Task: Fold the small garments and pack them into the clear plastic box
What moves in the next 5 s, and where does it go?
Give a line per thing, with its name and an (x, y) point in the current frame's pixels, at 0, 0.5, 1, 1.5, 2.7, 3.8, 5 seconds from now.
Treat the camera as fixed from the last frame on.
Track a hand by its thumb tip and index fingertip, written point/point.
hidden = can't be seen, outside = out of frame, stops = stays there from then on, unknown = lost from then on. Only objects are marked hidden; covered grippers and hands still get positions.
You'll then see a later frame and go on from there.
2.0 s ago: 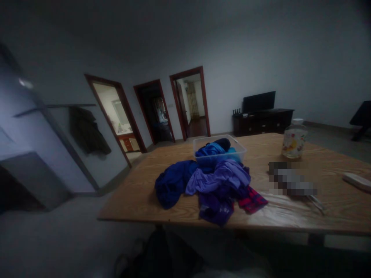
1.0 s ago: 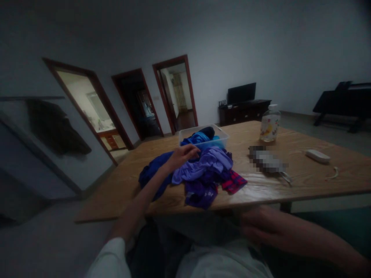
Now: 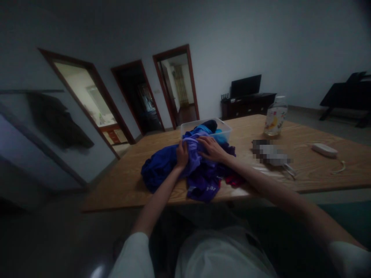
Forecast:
light purple garment: (194, 151) (201, 150) (197, 156) stops
left hand: (186, 142)/(188, 143) (204, 158)/(200, 143) (200, 152)/(198, 146) (195, 148)/(195, 149) (199, 152)/(196, 145) (199, 149)/(197, 146) (196, 149)/(195, 146)
right hand: (199, 151)/(195, 140) (206, 142)/(207, 149) (197, 154)/(200, 158) (199, 152)/(197, 149) (202, 148)/(202, 151) stops

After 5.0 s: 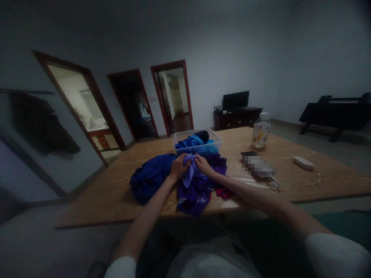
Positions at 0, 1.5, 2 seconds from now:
left hand: (190, 159)/(189, 156) (185, 160)/(186, 161) (181, 154)/(185, 158)
right hand: (194, 158)/(195, 161) (188, 166)/(190, 166) (194, 161)/(192, 160)

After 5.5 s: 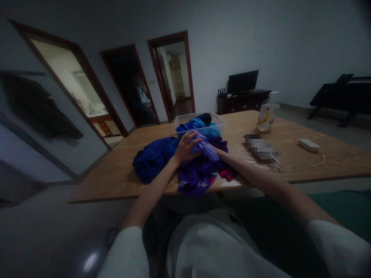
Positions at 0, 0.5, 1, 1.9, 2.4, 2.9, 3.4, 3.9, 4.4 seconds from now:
light purple garment: (204, 147) (185, 152) (185, 153) (188, 152) (188, 157) stops
left hand: (202, 152)/(203, 140) (187, 142)/(190, 140) (188, 143)/(191, 138) (190, 141)/(192, 132) (188, 143)/(191, 138) (189, 141)/(189, 132) (197, 148)/(194, 136) (192, 144)/(194, 140) (190, 141)/(191, 140)

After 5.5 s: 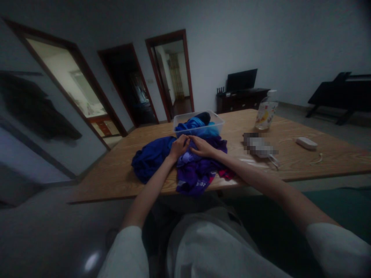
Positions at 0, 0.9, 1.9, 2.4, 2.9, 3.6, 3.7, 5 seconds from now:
light purple garment: (188, 154) (188, 154) (188, 154) (189, 153) (193, 149) (190, 148) (190, 146) (187, 145)
right hand: (190, 149)/(186, 138) (190, 149)/(186, 138) (190, 149)/(186, 138) (191, 143)/(189, 137) (194, 135)/(193, 133) (192, 148)/(187, 136) (193, 145)/(189, 137) (190, 150)/(185, 138)

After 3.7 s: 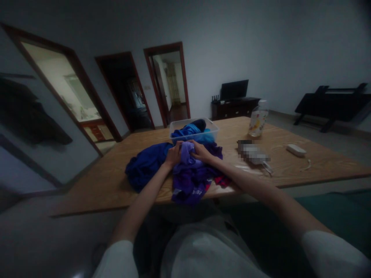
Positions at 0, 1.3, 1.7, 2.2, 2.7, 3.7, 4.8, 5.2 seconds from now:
light purple garment: (186, 154) (183, 152) (191, 150) (186, 147) (181, 152) (186, 154) (187, 151) (181, 146)
left hand: (182, 148)/(183, 144) (180, 144)/(180, 145) (193, 159)/(188, 145) (189, 153)/(184, 145) (178, 146)/(178, 147) (183, 150)/(184, 142) (184, 152)/(181, 144) unknown
right hand: (189, 153)/(185, 144) (186, 158)/(181, 146) (193, 142)/(192, 142) (188, 151)/(185, 141) (188, 160)/(180, 144) (188, 158)/(182, 141) stops

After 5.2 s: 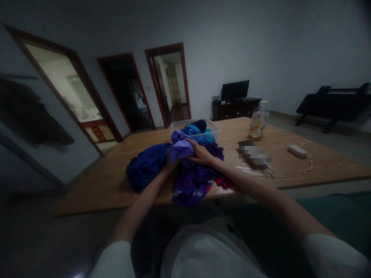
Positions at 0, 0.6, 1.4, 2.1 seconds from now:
light purple garment: (181, 147) (186, 144) (186, 143) (175, 123)
right hand: (186, 158)/(186, 139) (190, 152)/(189, 143) (190, 151)/(190, 143) (187, 156)/(184, 149)

